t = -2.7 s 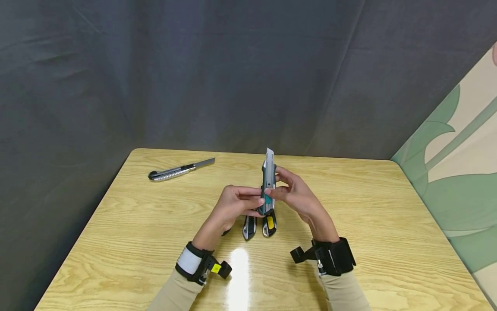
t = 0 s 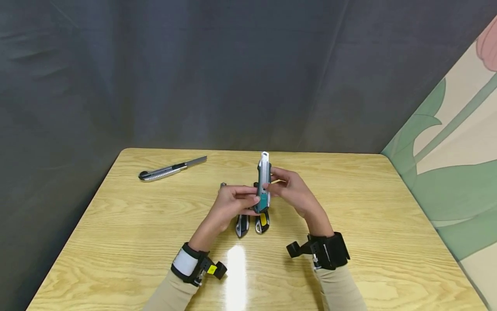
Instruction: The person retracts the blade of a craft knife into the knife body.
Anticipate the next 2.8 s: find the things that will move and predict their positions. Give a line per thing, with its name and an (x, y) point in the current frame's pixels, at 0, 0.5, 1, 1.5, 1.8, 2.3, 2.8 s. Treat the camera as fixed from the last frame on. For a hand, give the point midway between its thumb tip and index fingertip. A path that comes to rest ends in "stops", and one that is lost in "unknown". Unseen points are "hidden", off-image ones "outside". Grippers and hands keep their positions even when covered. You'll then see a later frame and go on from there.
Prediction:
teal and silver craft knife: (264, 183) (271, 183) (278, 195) (279, 201) stops
left hand: (265, 194) (263, 193) (256, 186) (246, 180) (243, 178) (243, 178) (237, 176)
right hand: (269, 176) (277, 178) (284, 187) (286, 193) (286, 197) (289, 199) (293, 190)

